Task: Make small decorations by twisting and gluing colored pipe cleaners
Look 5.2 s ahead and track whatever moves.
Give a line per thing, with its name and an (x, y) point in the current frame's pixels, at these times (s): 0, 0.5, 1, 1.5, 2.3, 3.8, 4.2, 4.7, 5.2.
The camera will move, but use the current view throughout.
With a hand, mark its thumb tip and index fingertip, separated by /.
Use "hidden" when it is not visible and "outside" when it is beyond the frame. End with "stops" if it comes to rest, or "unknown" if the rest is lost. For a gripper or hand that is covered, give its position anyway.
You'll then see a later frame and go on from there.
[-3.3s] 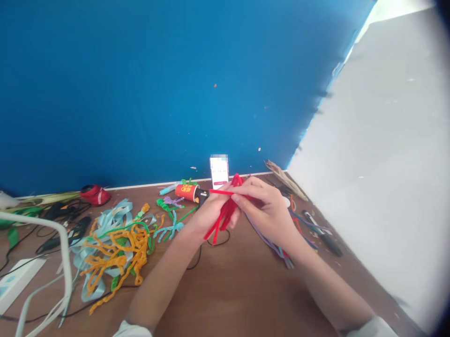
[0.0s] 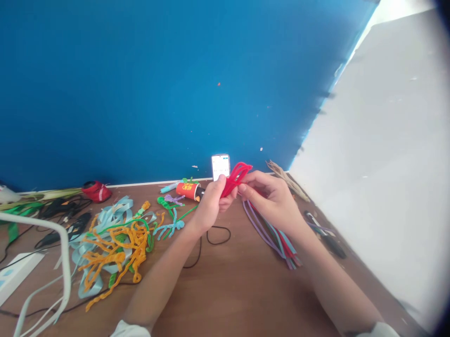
bunch of red pipe cleaners: (236, 179) (247, 215) (235, 197) (246, 194) (235, 179) (252, 193) (250, 194) (239, 180) (240, 179)
left hand: (224, 174)/(231, 199) (242, 207)/(222, 223) (239, 201)/(241, 204) (241, 194)/(241, 202) (233, 181)/(232, 193) (246, 195)/(240, 208) (244, 195)/(234, 208) (239, 187)/(235, 198) (239, 189)/(239, 195)
right hand: (241, 187)/(234, 188) (240, 199)/(246, 201) (241, 190)/(243, 196) (244, 186)/(246, 190) (241, 186)/(237, 193) (241, 183)/(244, 191) (245, 179)/(242, 184) (245, 188)/(236, 184) (247, 188)/(236, 183)

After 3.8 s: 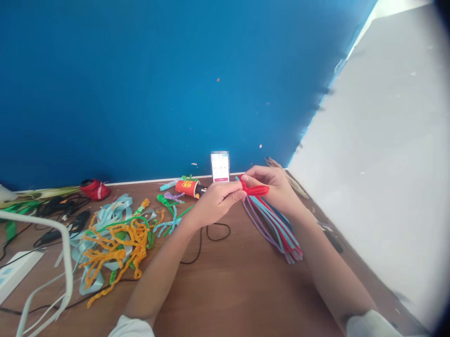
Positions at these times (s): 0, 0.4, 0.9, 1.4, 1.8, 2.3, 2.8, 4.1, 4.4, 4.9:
bunch of red pipe cleaners: (252, 189) (250, 190) (239, 176) (240, 175) (240, 176) (240, 171) (233, 167) (234, 170) (241, 183) (236, 192)
left hand: (246, 190)/(240, 204) (244, 191)/(235, 204) (240, 182)/(235, 194) (239, 185)/(239, 191) (236, 186)/(235, 192) (233, 185)/(235, 183) (231, 171)/(229, 185) (230, 172)/(228, 184) (234, 185)/(228, 198) (231, 193)/(221, 202)
right hand: (242, 178)/(244, 187) (245, 175)/(242, 180) (246, 184)/(236, 180) (247, 183)/(236, 179) (250, 182)/(238, 183) (246, 181)/(236, 181) (256, 169)/(244, 161) (243, 183)/(237, 191) (238, 182)/(239, 189) (235, 187)/(241, 192)

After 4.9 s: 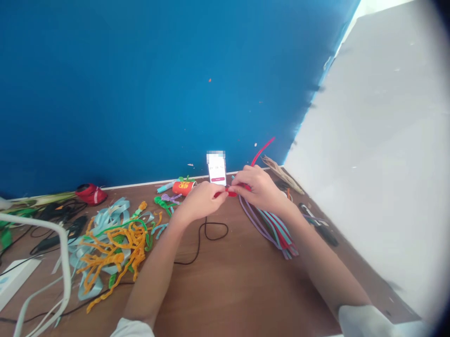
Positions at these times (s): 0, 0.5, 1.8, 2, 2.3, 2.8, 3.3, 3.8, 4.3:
bunch of red pipe cleaners: (231, 191) (228, 173) (231, 191) (230, 178) (237, 181) (233, 193) (233, 175) (238, 195) (228, 181)
left hand: (227, 192)/(217, 202) (223, 173)/(219, 186) (227, 195)/(225, 204) (225, 182)/(221, 193) (231, 185)/(227, 196) (227, 197)/(226, 206) (229, 177)/(226, 190) (230, 197)/(225, 207) (219, 183)/(220, 190)
right hand: (230, 186)/(236, 191) (230, 184)/(235, 194) (233, 184)/(239, 195) (233, 192)/(243, 200) (237, 194)/(244, 200) (233, 188)/(235, 197) (234, 190)/(241, 200) (237, 187)/(240, 191) (232, 192)/(234, 197)

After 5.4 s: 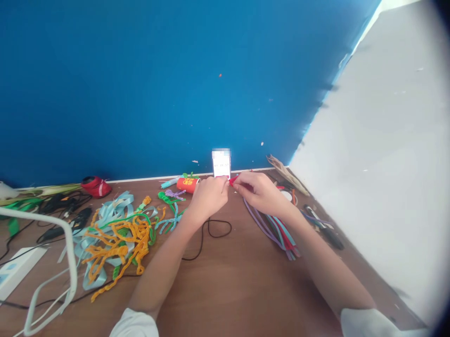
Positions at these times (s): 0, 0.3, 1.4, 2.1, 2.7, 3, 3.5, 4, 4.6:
bunch of red pipe cleaners: (233, 180) (236, 174) (240, 190) (238, 184) (245, 178) (244, 192) (237, 197) (238, 175) (247, 187)
left hand: (227, 183)/(226, 188) (230, 178)/(229, 188) (237, 193)/(233, 201) (231, 184)/(229, 189) (235, 183)/(233, 193) (232, 194)/(227, 203) (224, 197)/(226, 202) (228, 179)/(228, 187) (234, 193)/(229, 203)

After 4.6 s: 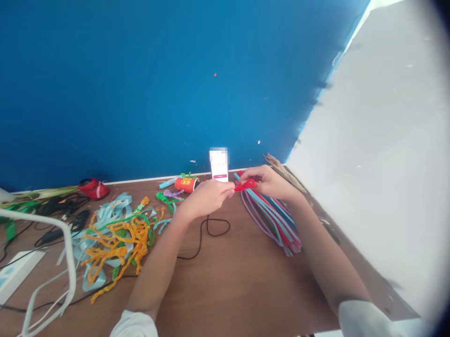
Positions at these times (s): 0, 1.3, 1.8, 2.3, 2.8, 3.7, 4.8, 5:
bunch of red pipe cleaners: (243, 185) (241, 168) (249, 194) (233, 191) (232, 170) (242, 187) (241, 187) (232, 180)
left hand: (231, 192)/(226, 201) (232, 174)/(232, 188) (234, 199)/(229, 209) (230, 194)/(227, 201) (224, 172)/(222, 185) (236, 192)/(226, 204) (233, 188)/(228, 194) (227, 180)/(225, 185)
right hand: (243, 185)/(240, 188) (238, 179)/(235, 184) (244, 189)/(247, 193) (236, 190)/(238, 196) (235, 180)/(225, 180) (234, 186)/(239, 187) (237, 176)/(241, 182) (232, 179)/(236, 186)

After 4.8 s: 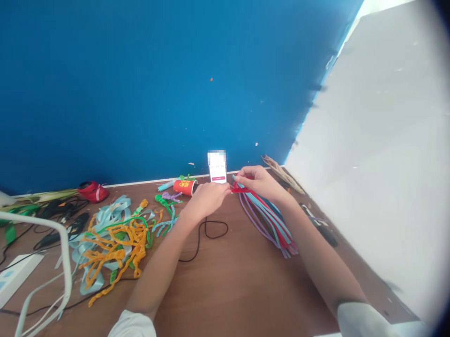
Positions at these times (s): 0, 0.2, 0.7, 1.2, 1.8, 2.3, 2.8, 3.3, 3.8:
bunch of red pipe cleaners: (238, 189) (229, 182) (241, 179) (245, 199) (243, 196) (228, 186) (226, 167) (227, 164) (233, 170)
left hand: (230, 190)/(225, 196) (224, 182)/(223, 187) (230, 182)/(228, 194) (233, 198)/(229, 208) (230, 196)/(229, 204) (222, 188)/(224, 190) (218, 175)/(220, 184) (224, 175)/(227, 176) (224, 178)/(230, 169)
right hand: (234, 179)/(238, 184) (229, 182)/(232, 189) (234, 185)/(235, 188) (237, 180)/(241, 186) (237, 179)/(236, 182) (230, 185)/(228, 188) (230, 184)/(228, 184) (245, 166)/(243, 166) (237, 169)/(235, 159)

